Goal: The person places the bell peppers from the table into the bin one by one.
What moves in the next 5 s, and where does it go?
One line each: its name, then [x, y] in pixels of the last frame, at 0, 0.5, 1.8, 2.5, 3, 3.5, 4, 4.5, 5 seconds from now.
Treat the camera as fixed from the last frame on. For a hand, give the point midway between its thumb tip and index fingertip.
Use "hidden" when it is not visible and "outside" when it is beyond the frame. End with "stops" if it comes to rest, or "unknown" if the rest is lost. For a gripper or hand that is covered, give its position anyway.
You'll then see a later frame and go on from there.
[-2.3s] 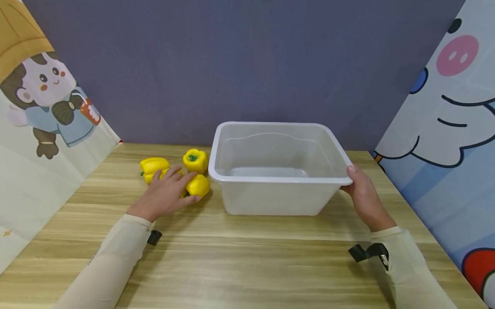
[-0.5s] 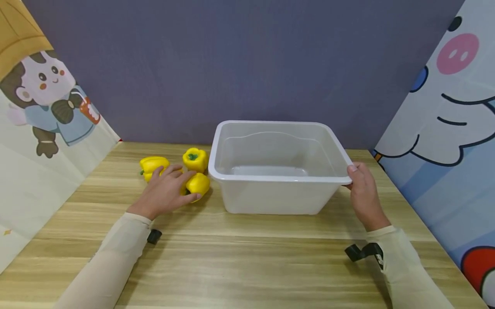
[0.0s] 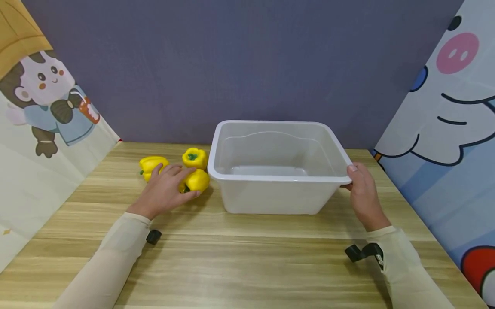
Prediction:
yellow bell pepper: [196, 181] [197, 179] [193, 170] [188, 163] [184, 159] [184, 157] stops
left hand: [197, 182] [198, 180] [193, 170] [185, 158] [179, 153] [177, 151] [176, 151] [176, 151] [172, 150]

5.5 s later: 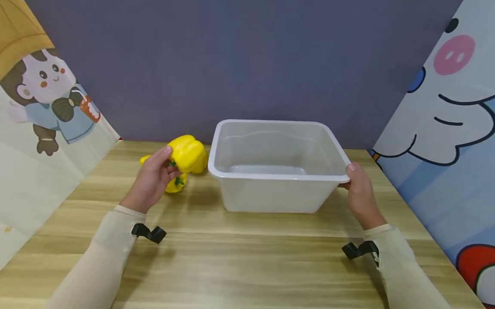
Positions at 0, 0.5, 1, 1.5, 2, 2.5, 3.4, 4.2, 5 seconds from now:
yellow bell pepper: [186, 154] [186, 153] [186, 153] [191, 147] [198, 142] [202, 140] [206, 139] [214, 135] [224, 133]
left hand: [176, 149] [175, 147] [175, 146] [180, 139] [187, 133] [191, 130] [195, 129] [203, 124] [215, 122]

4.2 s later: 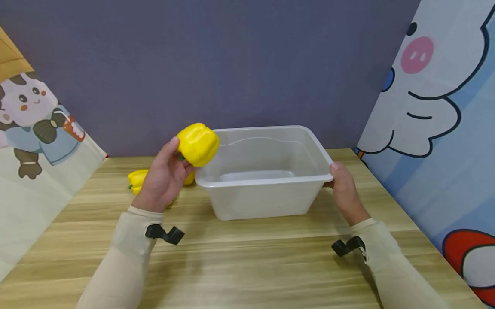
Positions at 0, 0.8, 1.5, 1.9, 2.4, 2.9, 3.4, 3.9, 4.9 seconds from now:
yellow bell pepper: [198, 144] [208, 141] [216, 143] [220, 144] [229, 146] [236, 139] [237, 131] [237, 123] [249, 121]
left hand: [187, 135] [198, 131] [208, 133] [214, 134] [224, 136] [232, 130] [233, 121] [234, 111] [247, 111]

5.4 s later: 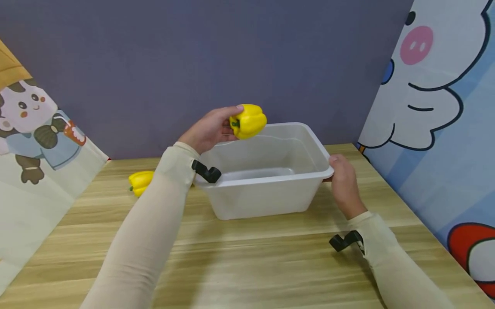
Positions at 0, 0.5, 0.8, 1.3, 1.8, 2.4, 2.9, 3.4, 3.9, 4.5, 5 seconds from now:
yellow bell pepper: [248, 121] [255, 122] [256, 123] [258, 120] [262, 121] [267, 119] [267, 126] [267, 131] [267, 135] stops
left hand: [247, 111] [252, 113] [254, 114] [257, 112] [263, 111] [267, 109] [268, 116] [269, 122] [270, 127] stops

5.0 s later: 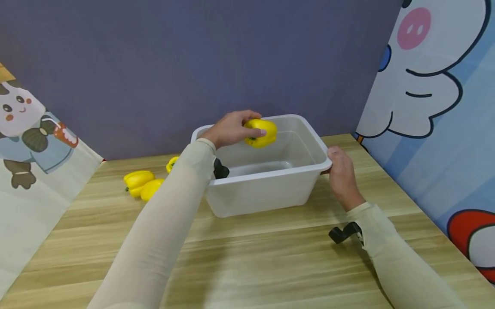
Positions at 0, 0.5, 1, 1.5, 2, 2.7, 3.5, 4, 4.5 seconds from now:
yellow bell pepper: [261, 133] [259, 136] [258, 138] [257, 138] [282, 164] stops
left hand: [266, 125] [265, 128] [264, 129] [263, 130] [261, 124] [260, 126] [260, 124] [261, 124] [260, 115]

